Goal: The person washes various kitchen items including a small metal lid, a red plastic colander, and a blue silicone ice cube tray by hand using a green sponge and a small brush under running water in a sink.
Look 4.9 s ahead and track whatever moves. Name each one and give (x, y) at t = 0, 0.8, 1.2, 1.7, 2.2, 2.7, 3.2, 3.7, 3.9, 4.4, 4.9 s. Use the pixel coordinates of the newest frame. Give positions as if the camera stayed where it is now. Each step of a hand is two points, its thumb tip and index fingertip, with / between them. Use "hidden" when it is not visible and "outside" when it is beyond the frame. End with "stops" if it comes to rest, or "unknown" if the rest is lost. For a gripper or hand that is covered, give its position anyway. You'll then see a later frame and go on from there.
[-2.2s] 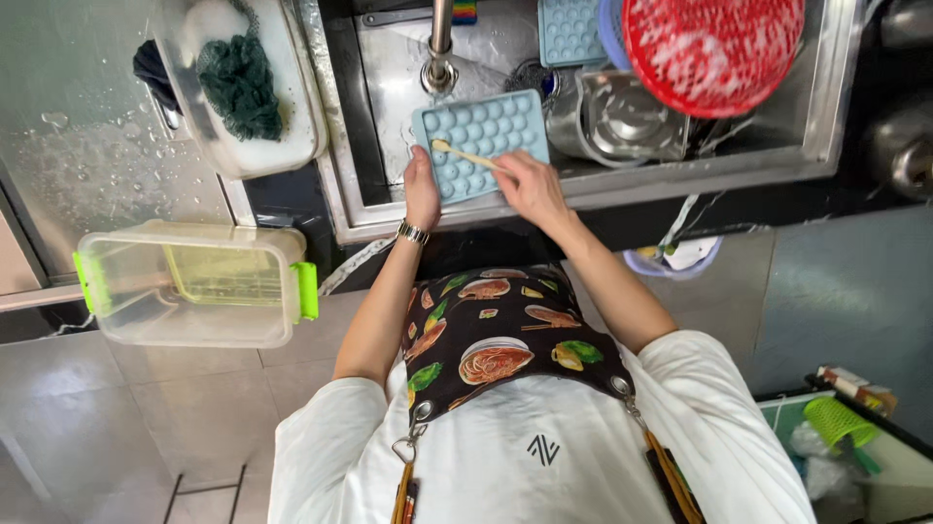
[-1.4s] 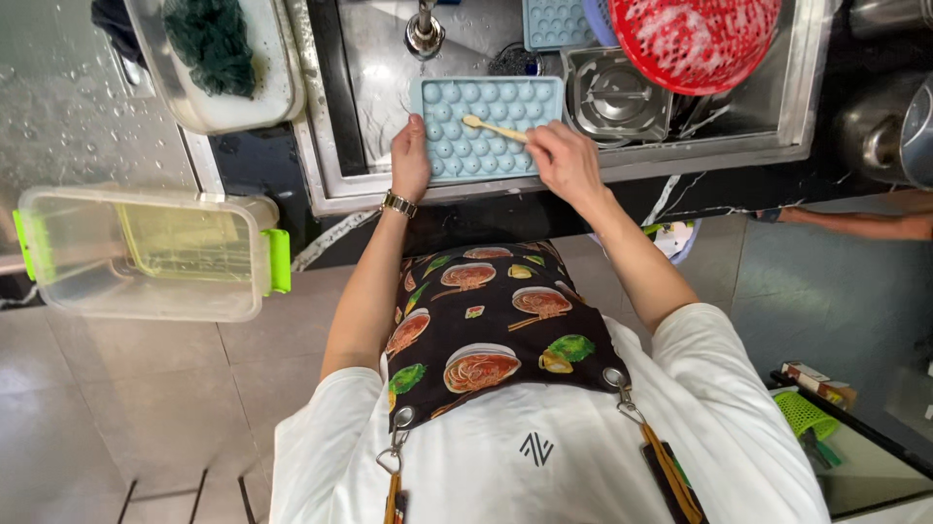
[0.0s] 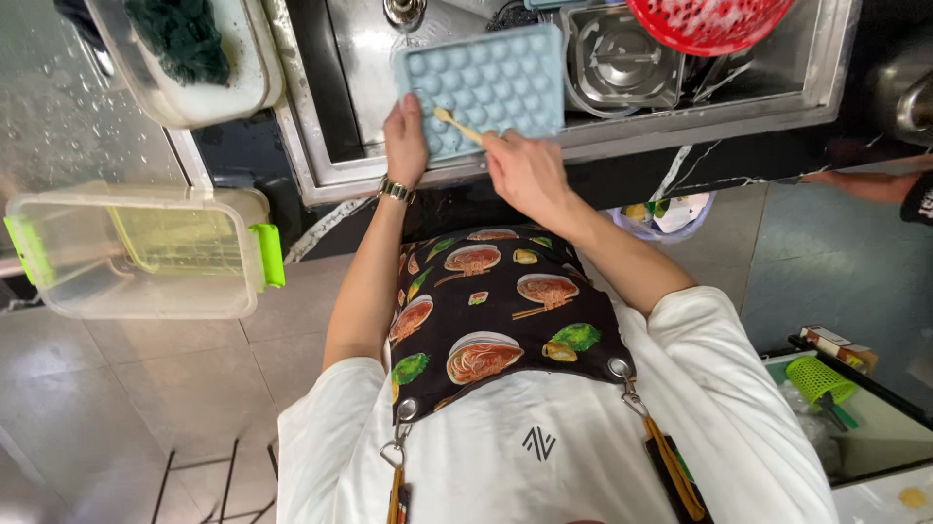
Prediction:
pale yellow toothbrush: (468, 132) (460, 128) (454, 106) (454, 91) (467, 77) (465, 79) (481, 114) (476, 110) (470, 104) (471, 101) (488, 105)
left hand: (412, 97)/(429, 112) (410, 89)/(428, 100) (408, 87)/(428, 99) (409, 98)/(426, 101) (412, 103)/(415, 82) (407, 98)/(424, 97) (429, 99)/(425, 102) (440, 98)/(431, 100) (445, 102)/(434, 105) (451, 112)/(435, 107) (459, 116)/(439, 109)
right hand: (490, 161)/(490, 158) (476, 155)/(485, 159) (480, 129)/(484, 131) (485, 106)/(487, 100) (497, 88)/(503, 94) (493, 104)/(501, 111) (503, 136)/(514, 142) (497, 138)/(503, 141) (488, 136)/(494, 137) (490, 130)/(495, 133) (517, 130)/(515, 121)

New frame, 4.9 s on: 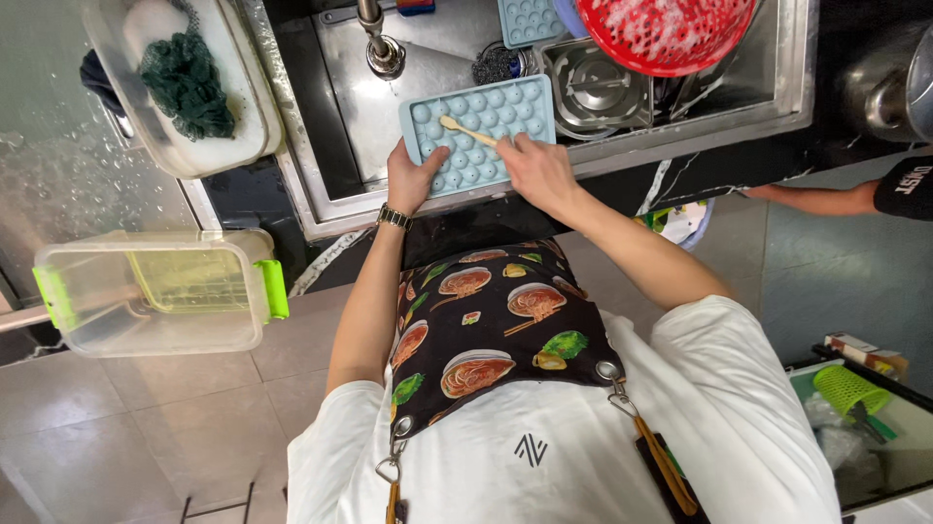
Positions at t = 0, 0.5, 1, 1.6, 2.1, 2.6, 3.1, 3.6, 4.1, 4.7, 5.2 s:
light blue ice cube tray: (480, 137) (480, 136) (478, 135) (478, 137) (479, 136) (481, 138) (477, 137) (435, 100) (423, 125) (430, 140) (452, 121)
pale yellow toothbrush: (477, 135) (477, 131) (478, 129) (491, 108) (502, 95) (510, 98) (503, 92) (267, 119) (292, 229) stops
white soapy sponge: (152, 23) (152, 23) (152, 23) (152, 23) (152, 23) hidden hidden hidden hidden (211, 90) (331, 116)
left hand: (451, 147)/(432, 142) (451, 147)/(430, 141) (448, 147)/(431, 141) (450, 150)/(432, 142) (446, 146)/(432, 131) (447, 151)/(434, 139) (446, 150)/(430, 136) (406, 132)/(391, 120) (425, 138)/(416, 134) (429, 140)/(420, 138) (397, 142)/(395, 128)
right hand: (506, 156)/(503, 149) (493, 141)/(511, 144) (493, 136)/(510, 139) (507, 114)/(521, 117) (524, 92)/(535, 100) (531, 92)/(560, 103) (521, 86)/(553, 89) (298, 130)/(280, 115) (234, 89)/(187, 77) (222, 113)/(140, 30) (335, 129)/(330, 83)

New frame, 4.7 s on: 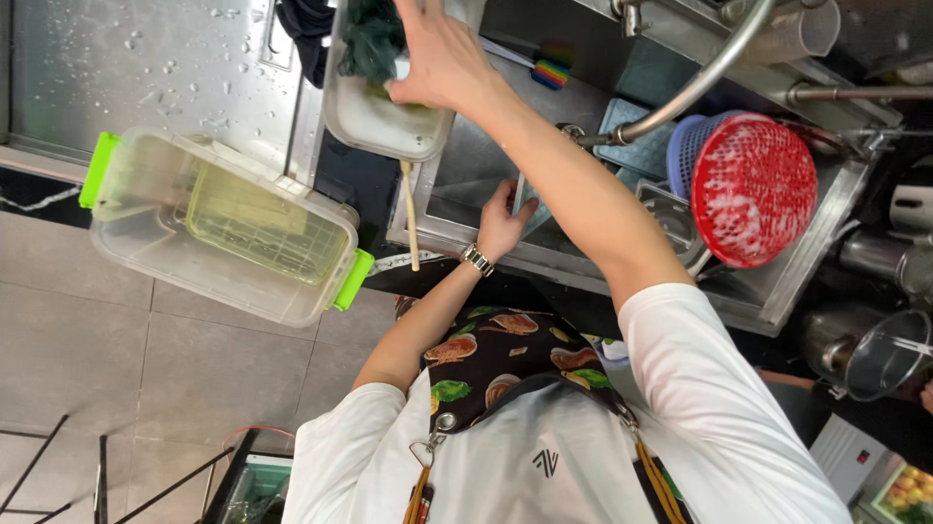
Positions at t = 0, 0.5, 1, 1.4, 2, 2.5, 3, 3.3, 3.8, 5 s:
light blue ice cube tray: (534, 201) (556, 194) (567, 210) (559, 213) (574, 209) (567, 209) (576, 209) (577, 212) (572, 213) (569, 212)
white soapy sponge: (407, 67) (525, 165) (601, 186) (600, 186) (616, 182) (607, 188) (607, 204) (593, 198) (626, 183) (628, 187)
left hand: (534, 202)/(524, 194) (504, 186)/(502, 171) (536, 214)/(529, 198) (532, 215)/(523, 196) (543, 213)/(535, 195) (537, 211)/(529, 198) (544, 216)/(535, 204) (543, 216)/(533, 206) (543, 215)/(534, 199) (541, 213)/(533, 197)
right hand: (393, 86)/outside (521, 177)/(532, 134) (574, 199)/(598, 168) (577, 198)/(597, 169) (594, 196)/(615, 163) (588, 202)/(605, 166) (584, 214)/(612, 181) (568, 215)/(593, 181) (609, 202)/(620, 175) (617, 208)/(620, 180)

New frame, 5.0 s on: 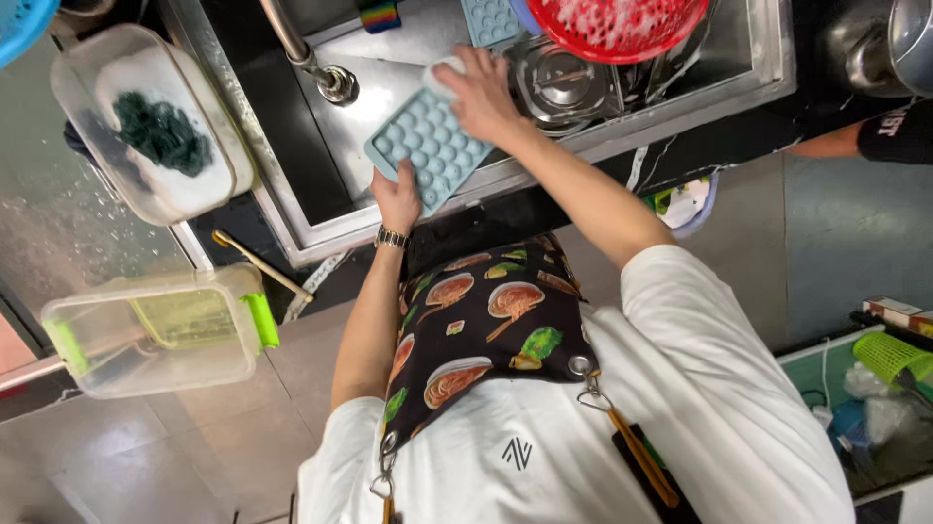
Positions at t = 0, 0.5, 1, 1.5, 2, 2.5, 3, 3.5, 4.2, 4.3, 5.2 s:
white soapy sponge: (445, 77) (439, 89) (440, 126) (424, 133) (420, 119) (441, 91) (439, 99) (405, 119) (380, 143) (398, 117) (394, 137)
right hand: (457, 104)/(433, 77) (455, 113)/(419, 84) (450, 151)/(419, 120) (432, 164)/(412, 128) (423, 148)/(404, 104) (434, 118)/(422, 80) (434, 125)/(422, 89) (406, 144)/(392, 113) (386, 165)/(373, 142) (400, 143)/(391, 120) (391, 165)/(385, 132)

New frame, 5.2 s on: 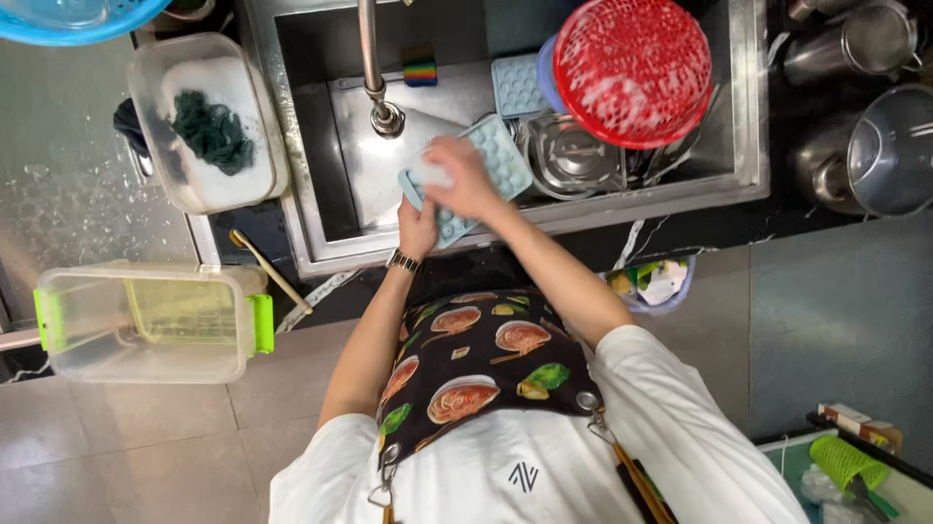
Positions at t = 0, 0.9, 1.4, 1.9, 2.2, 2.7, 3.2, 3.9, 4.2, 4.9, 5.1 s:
light blue ice cube tray: (466, 179) (460, 177) (458, 187) (459, 179) (470, 151) (467, 146) (455, 161) (447, 172) (441, 172) (443, 177) (442, 190)
white soapy sponge: (432, 172) (462, 150) (477, 139) (493, 145) (505, 104) (477, 94) (442, 115) (419, 121) (414, 126) (407, 136) (413, 142)
left hand: (427, 199)/(423, 183) (425, 198)/(417, 181) (430, 194)/(429, 184) (419, 195)/(414, 187) (447, 186)/(430, 173) (430, 167)/(419, 187) (414, 171)/(411, 195) (415, 171)/(413, 168) (408, 173)/(403, 184) (411, 176)/(402, 183) (414, 162)/(410, 163)
right hand: (422, 196)/(425, 166) (452, 174)/(458, 144) (463, 145)/(480, 122) (473, 125)/(496, 109) (488, 96)/(526, 80) (456, 118)/(478, 70) (428, 145)/(436, 94) (413, 145)/(414, 96) (410, 151)/(412, 102) (406, 158)/(405, 114) (406, 163)/(408, 118)

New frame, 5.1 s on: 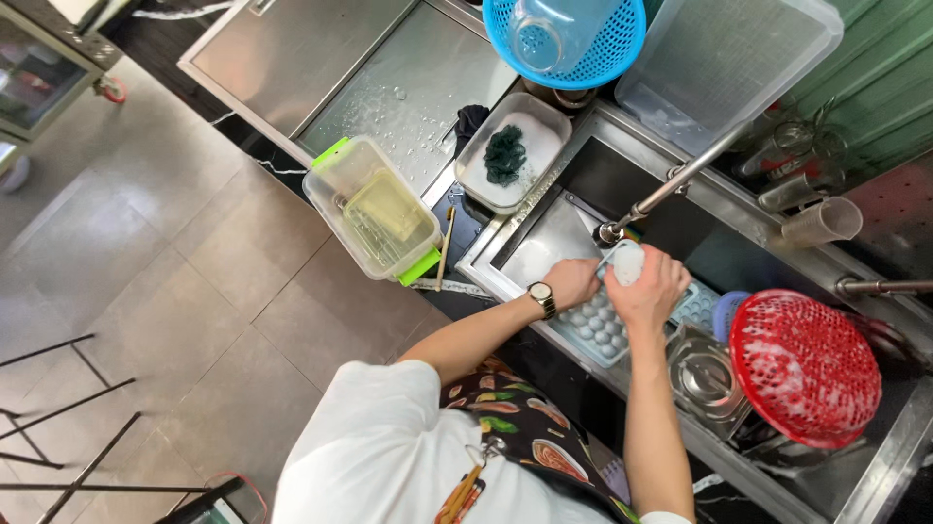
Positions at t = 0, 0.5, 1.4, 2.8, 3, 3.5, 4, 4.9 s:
light blue ice cube tray: (605, 309) (610, 305) (602, 300) (621, 288) (622, 291) (623, 284) (626, 295) (624, 298)
white soapy sponge: (627, 263) (629, 260) (622, 255) (627, 274) (675, 274) (627, 276) (644, 272) (666, 263)
left hand: (600, 277)/(594, 276) (601, 282)/(596, 276) (612, 271)/(598, 269) (607, 290)/(612, 270) (609, 292)/(614, 272) (609, 283)/(612, 266) (613, 294)/(617, 277) (616, 293)/(613, 280)
right hand: (607, 271)/(640, 248) (608, 267)/(642, 243) (603, 261)/(639, 240) (607, 266)/(651, 251) (657, 264)/(701, 259) (609, 270)/(653, 257) (622, 264)/(670, 252) (654, 254)/(694, 243)

